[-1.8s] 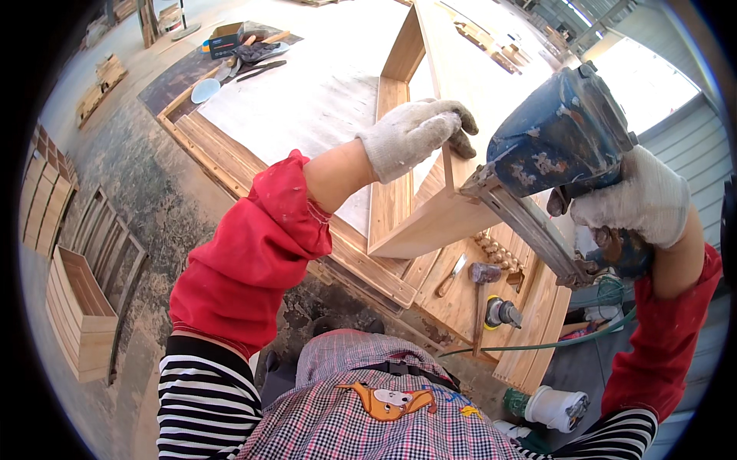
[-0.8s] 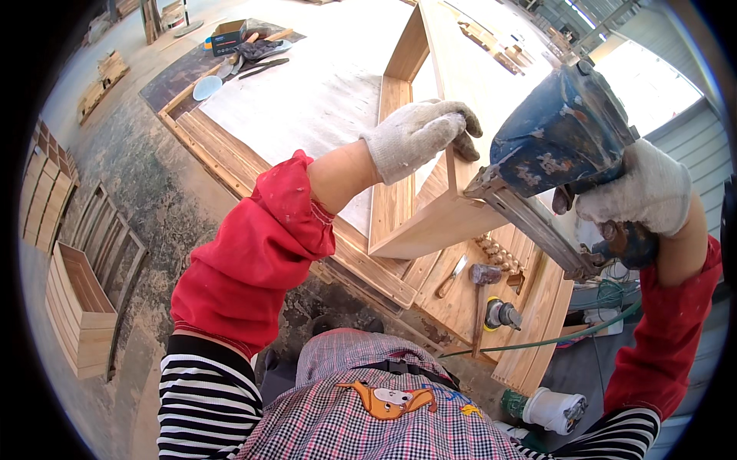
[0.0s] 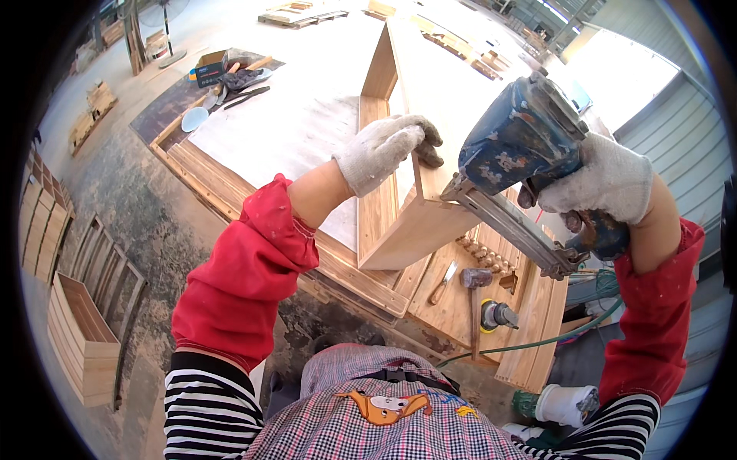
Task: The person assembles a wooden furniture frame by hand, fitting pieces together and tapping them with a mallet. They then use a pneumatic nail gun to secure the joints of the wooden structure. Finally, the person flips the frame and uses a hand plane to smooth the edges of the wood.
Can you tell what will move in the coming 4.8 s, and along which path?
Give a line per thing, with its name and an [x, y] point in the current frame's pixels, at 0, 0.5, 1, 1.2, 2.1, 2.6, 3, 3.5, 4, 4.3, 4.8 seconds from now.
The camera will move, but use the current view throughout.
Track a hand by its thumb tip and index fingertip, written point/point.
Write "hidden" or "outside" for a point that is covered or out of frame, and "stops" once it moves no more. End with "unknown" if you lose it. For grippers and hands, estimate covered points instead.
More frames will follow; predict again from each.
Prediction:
blue pneumatic nail gun: [530, 163] [525, 160] [524, 154] [525, 153] [519, 152] [536, 167] [539, 171] [539, 171] [539, 171] [538, 170] [547, 178]
rectangular wooden drawer frame: [409, 161] [408, 162] [409, 161] [408, 160] [411, 161] [416, 160] [418, 163] [419, 164] [419, 164] [420, 164] [426, 164]
green air hose: [550, 340] [547, 337] [543, 323] [542, 320] [543, 322] [549, 336] [549, 339] [550, 336] [550, 335] [552, 337] [556, 345]
right hand: [540, 203]/[535, 187] [546, 201]/[536, 185] [541, 200]/[527, 174] [542, 196]/[526, 172] [539, 197]/[524, 170] [548, 206]/[539, 184] [553, 210]/[545, 189] [552, 210]/[551, 191] [554, 207]/[544, 187] [552, 209]/[547, 189] [554, 216]/[557, 200]

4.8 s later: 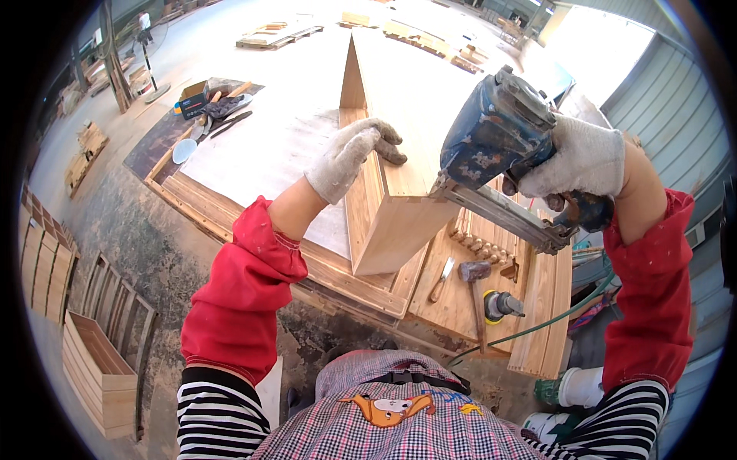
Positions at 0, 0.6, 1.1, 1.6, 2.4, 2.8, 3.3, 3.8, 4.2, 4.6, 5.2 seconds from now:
blue pneumatic nail gun: [507, 154] [504, 150] [505, 149] [501, 150] [521, 161] [521, 159] [535, 185] [499, 330] [477, 358] [483, 349] [550, 378]
rectangular wooden drawer frame: [391, 163] [389, 165] [390, 166] [389, 164] [391, 165] [391, 167] [392, 165] [377, 156] stops
left hand: [371, 130]/[394, 140] [367, 129]/[391, 140] [369, 130]/[392, 140] [368, 129]/[390, 141] [366, 126]/[391, 139] [365, 126]/[391, 140] [369, 127]/[393, 139] [360, 177]/[370, 154] [312, 288]/[315, 276] [316, 330]/[319, 317] [441, 364]/[444, 353]
right hand: [519, 191]/[522, 175] [520, 188]/[519, 169] [523, 188]/[518, 170] [525, 189]/[516, 174] [538, 193]/[535, 178] [538, 194]/[536, 177] [547, 225]/[537, 189] [495, 361]/[496, 344] [477, 382]/[478, 380] [482, 369]/[481, 356] [548, 388]/[552, 374]

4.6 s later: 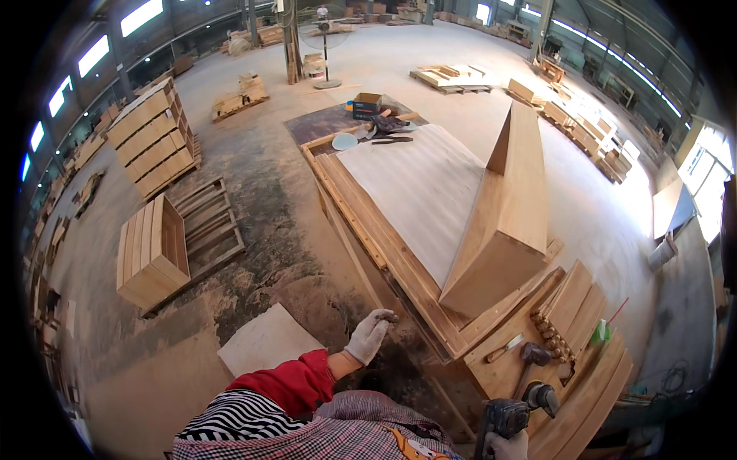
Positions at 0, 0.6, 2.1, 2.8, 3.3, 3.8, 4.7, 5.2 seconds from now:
blue pneumatic nail gun: [502, 423] outside [561, 442] [575, 443] [576, 432] [569, 442] stops
green air hose: hidden hidden outside outside outside outside [505, 432] [517, 428]
left hand: [384, 323]/[392, 315] [461, 410]/[470, 403] [464, 428]/[472, 422] outside outside/[566, 455] [544, 429]/[564, 416] [524, 398]/[537, 409] [525, 393]/[544, 404]
right hand: [490, 438]/[497, 427] outside [572, 441]/[571, 437] outside outside outside [508, 432]/[508, 427] [517, 424]/[515, 426]

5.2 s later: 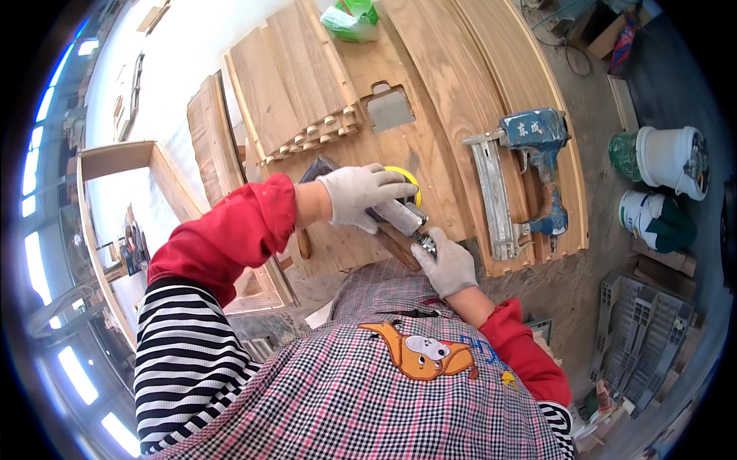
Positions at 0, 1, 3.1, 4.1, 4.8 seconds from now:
blue pneumatic nail gun: [526, 167] [526, 167] [619, 290] [631, 103] hidden
green air hose: [427, 245] [414, 258] [469, 124] stops
left hand: [367, 226]/[410, 192] [382, 211]/[413, 197] [616, 242]/[628, 217] [654, 104]/[645, 95] [642, 101]/[631, 98]
right hand: [416, 249]/[429, 238] [402, 261]/[422, 254] [617, 298]/[612, 295] [627, 100]/[628, 108] [623, 63]/[627, 66]

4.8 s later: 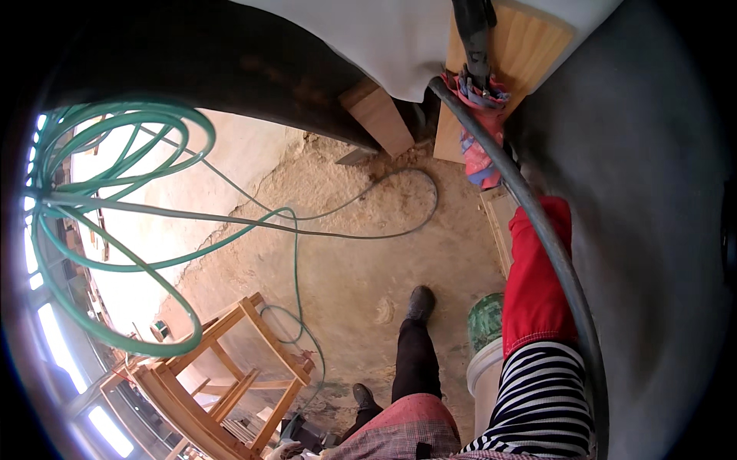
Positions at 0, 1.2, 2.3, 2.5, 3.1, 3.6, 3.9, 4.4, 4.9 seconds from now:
rectangular wooden drawer frame: [145, 415] [145, 415] [145, 415] [145, 415] [145, 415] [145, 415] [145, 415] [145, 400] [154, 412]
left hand: [300, 459]/[298, 444] outside outside outside outside outside outside/[158, 453] [134, 430]/[133, 421] [135, 435]/[133, 432]
right hand: [519, 161]/[531, 160] [415, 391]/[418, 374] outside outside outside outside outside/[155, 458] [161, 456]/[162, 445] [160, 455]/[167, 452]

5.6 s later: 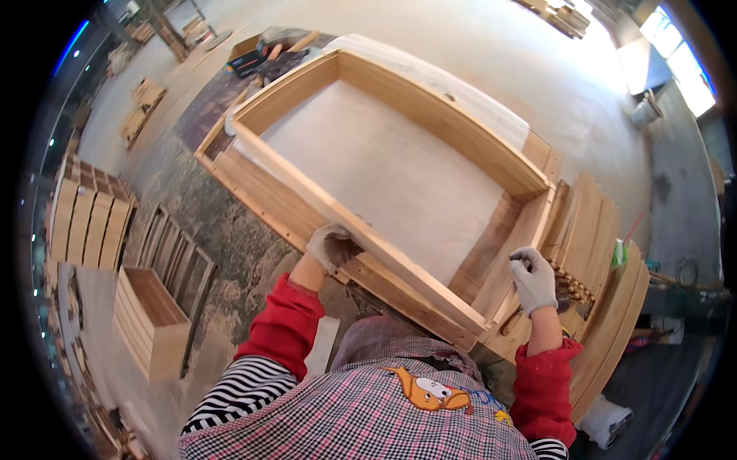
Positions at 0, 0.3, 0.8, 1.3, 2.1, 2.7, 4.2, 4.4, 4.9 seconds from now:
rectangular wooden drawer frame: [389, 184] [392, 188] [393, 199] [395, 196] [397, 191] [398, 188] [391, 198] stops
rubber mallet with wooden handle: [550, 315] [550, 315] [550, 315] [550, 315] [547, 317] [579, 262] [547, 318] stops
left hand: [344, 231]/[357, 218] [378, 257]/[374, 271] [389, 284]/[387, 267] [418, 309]/[423, 293] [432, 317]/[438, 306] [439, 321]/[442, 313] [436, 323]/[441, 310] [443, 328]/[442, 314] [450, 327]/[448, 317]
right hand: [516, 262]/[513, 258] [506, 272]/[508, 264] [496, 284]/[503, 270] [522, 299]/[532, 280] [535, 354]/[552, 345] [548, 291]/[548, 287] [524, 353]/[538, 343] [534, 353]/[547, 344] [520, 327]/[525, 315]

